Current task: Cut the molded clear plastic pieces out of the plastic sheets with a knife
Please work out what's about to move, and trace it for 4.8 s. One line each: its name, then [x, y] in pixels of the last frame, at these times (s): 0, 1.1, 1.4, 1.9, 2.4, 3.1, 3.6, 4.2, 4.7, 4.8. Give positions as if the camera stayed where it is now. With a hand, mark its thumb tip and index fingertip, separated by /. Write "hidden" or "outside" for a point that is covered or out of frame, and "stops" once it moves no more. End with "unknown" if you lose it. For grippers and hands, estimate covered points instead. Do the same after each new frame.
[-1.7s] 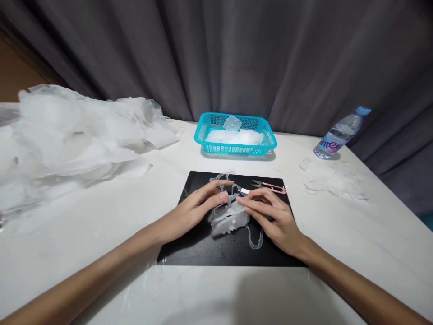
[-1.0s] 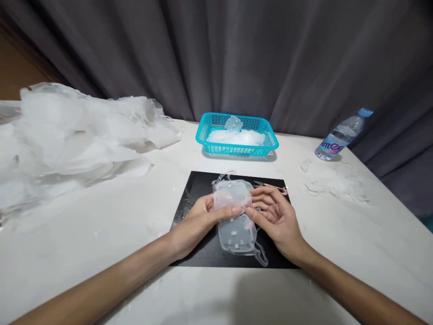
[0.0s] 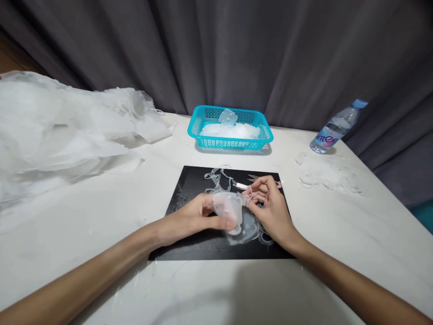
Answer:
clear molded plastic piece: [227, 210] [221, 223] [224, 216] [223, 222] [224, 226] [224, 226] [225, 223] [238, 196] stops
stringy clear plastic trim: [242, 199] [234, 204] [238, 199] [237, 204] [232, 199] [232, 203] [232, 199] [225, 180] [227, 182] [228, 182]
left hand: [240, 224]/[237, 225] [234, 238]/[226, 245] [235, 224]/[239, 214] [239, 216]/[233, 220] [237, 228]/[233, 225] [236, 232]/[235, 231] [238, 224]/[236, 219] [230, 213]/[237, 192] [238, 212]/[242, 197] [239, 211]/[241, 195]
right hand: [246, 199]/[255, 191] [243, 200]/[244, 203] [245, 205]/[239, 197] [246, 203]/[244, 212] [239, 213]/[238, 218] [240, 211]/[244, 218] [245, 201]/[246, 210] [239, 214]/[231, 201] [245, 207]/[236, 203] [244, 207]/[236, 204]

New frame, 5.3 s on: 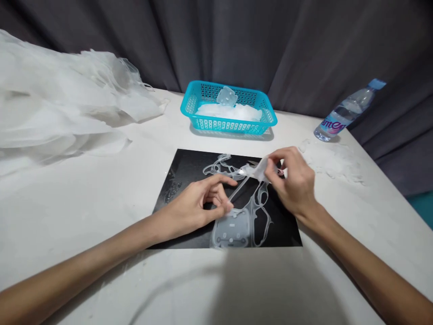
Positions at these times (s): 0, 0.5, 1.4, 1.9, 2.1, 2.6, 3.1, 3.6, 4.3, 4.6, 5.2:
clear molded plastic piece: [260, 170] [239, 191] [247, 192] [226, 202] [224, 201] [225, 201] [228, 202] [224, 200] [226, 198] [231, 197] [228, 198]
stringy clear plastic trim: [246, 191] [230, 173] [224, 170] stops
left hand: [236, 207]/[239, 189] [233, 189]/[237, 200] [229, 186]/[210, 184] [238, 201]/[238, 204] [235, 202]/[233, 203] [232, 202]/[233, 205] [234, 206]/[236, 206] [232, 202]/[237, 200] [226, 195]/[228, 195] [223, 200]/[235, 197] [225, 201]/[236, 195]
right hand: [269, 165]/[265, 166] [243, 200]/[243, 192] [255, 190]/[257, 184] [246, 189]/[245, 176] [238, 200]/[235, 195] [243, 201]/[240, 200] [249, 204]/[249, 205] [244, 199]/[239, 198] [249, 195]/[243, 194] [241, 201]/[239, 193] [245, 195]/[240, 196]

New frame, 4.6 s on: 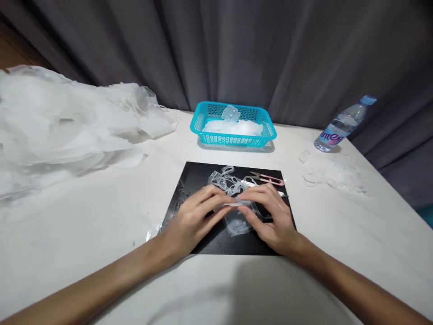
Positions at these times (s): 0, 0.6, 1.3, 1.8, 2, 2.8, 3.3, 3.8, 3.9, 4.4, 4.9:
clear molded plastic piece: [234, 205] [231, 205] [232, 201] [247, 142] hidden hidden hidden hidden hidden hidden hidden
clear molded plastic piece: [239, 222] [239, 222] [239, 222] [239, 222] [239, 222] [229, 197] [225, 199] stops
white craft knife: [258, 187] [258, 187] [258, 187] [258, 187] [258, 187] [265, 188] [296, 186] [263, 218] [263, 216] [260, 217] [258, 222]
left hand: [227, 208]/[237, 205] [228, 209]/[238, 203] [229, 204]/[235, 200] [242, 232]/[238, 191] [233, 224]/[232, 192] [227, 211]/[234, 198] [222, 209]/[238, 199] [215, 216]/[238, 216] [215, 218]/[238, 218] [215, 228]/[238, 220] [222, 246]/[237, 218]
right hand: [243, 208]/[240, 201] [247, 203]/[241, 203] [248, 199]/[244, 197] [259, 129]/[260, 134] [254, 110]/[259, 114] [270, 197]/[275, 197] [285, 189]/[280, 192] [245, 213]/[239, 213] [245, 210]/[238, 211] [242, 216]/[238, 219] [242, 218]/[234, 219]

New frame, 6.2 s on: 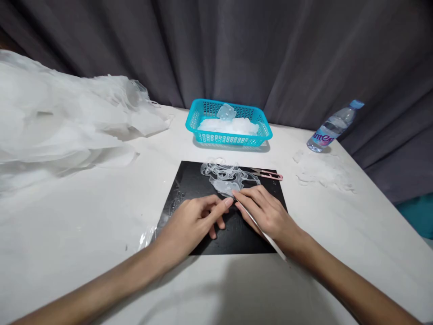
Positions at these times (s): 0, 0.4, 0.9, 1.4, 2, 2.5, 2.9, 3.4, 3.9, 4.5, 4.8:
clear molded plastic piece: [226, 187] [226, 191] [258, 182] [226, 212] [222, 222] [188, 180] [213, 197] [218, 202] [215, 194] [210, 105] hidden
stringy clear plastic trim: [227, 174] [230, 176] [236, 184] [240, 187] [235, 185] [234, 205] [245, 193] [291, 169] [327, 175] hidden hidden
white craft knife: [261, 230] [266, 238] [313, 188] [304, 220] [279, 245] [293, 274] [278, 212] [364, 187] [370, 167] [281, 188] [283, 178]
pink thread snips: [268, 174] [268, 174] [268, 174] [268, 174] [268, 174] [268, 174] [268, 174] [268, 174] [268, 174] [270, 169] [281, 159]
left hand: [233, 202]/[225, 221] [234, 204]/[227, 222] [225, 194]/[207, 201] [237, 204]/[229, 207] [241, 221]/[234, 216] [204, 171]/[198, 177] [220, 179]/[217, 185] [222, 183]/[220, 188] [225, 198]/[223, 179] [224, 114]/[214, 93] [217, 120]/[214, 99]
right hand: [240, 206]/[231, 193] [246, 206]/[235, 197] [277, 179]/[266, 180] [267, 193]/[256, 194] [249, 215]/[239, 211] [260, 221]/[260, 238] [252, 198]/[256, 185] [331, 149]/[324, 153] [362, 162]/[360, 163] [269, 173]/[267, 170] [274, 164]/[272, 164]

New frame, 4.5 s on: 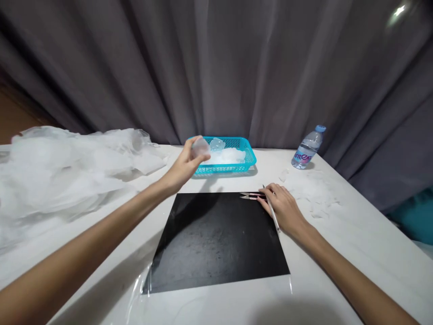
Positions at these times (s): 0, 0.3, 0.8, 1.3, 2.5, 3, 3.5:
clear molded plastic piece: hidden hidden hidden hidden [217, 240] [221, 246] [225, 245]
white craft knife: [272, 210] [274, 201] [273, 200] [272, 203] [265, 248] [269, 249] [267, 252]
pink thread snips: [255, 196] [263, 186] [259, 192] stops
left hand: [211, 155]/[204, 139] [207, 159]/[204, 142] [92, 153]/[69, 133] [54, 152]/[59, 157] [224, 244]/[221, 237] [214, 249]/[225, 243] [219, 254]/[232, 244]
right hand: [258, 197]/[257, 195] [262, 188]/[262, 188] [263, 190]/[262, 186] [266, 196]/[261, 191] [231, 237]/[230, 244] [234, 242]/[230, 248] [234, 241]/[229, 248]

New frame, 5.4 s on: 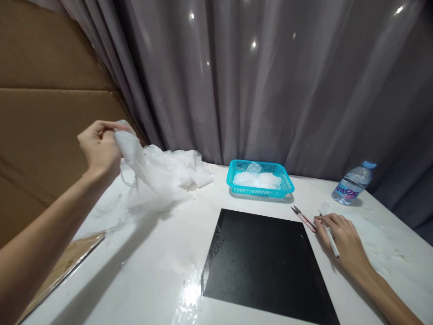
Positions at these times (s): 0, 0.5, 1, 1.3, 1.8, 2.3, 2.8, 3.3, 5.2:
white craft knife: [331, 239] [328, 243] [326, 244] [325, 244] [327, 246] [325, 248] [325, 246] [324, 247] [196, 192]
translucent plastic sheet: [141, 172] [134, 196] [139, 176] [130, 194] [128, 205] [133, 188] [144, 183] hidden [158, 219]
left hand: [116, 135]/[122, 129] [144, 170]/[123, 178] [120, 153]/[112, 141] [123, 163]/[122, 170] [157, 158]/[152, 153] [157, 147]/[158, 148] [157, 142]/[157, 143] unknown
right hand: [320, 223]/[315, 221] [315, 225]/[309, 224] [314, 225]/[309, 225] [313, 227]/[308, 227] [312, 224]/[309, 226] [309, 224]/[307, 227] [307, 225]/[306, 228] [307, 226]/[306, 228] [198, 180]/[185, 177]

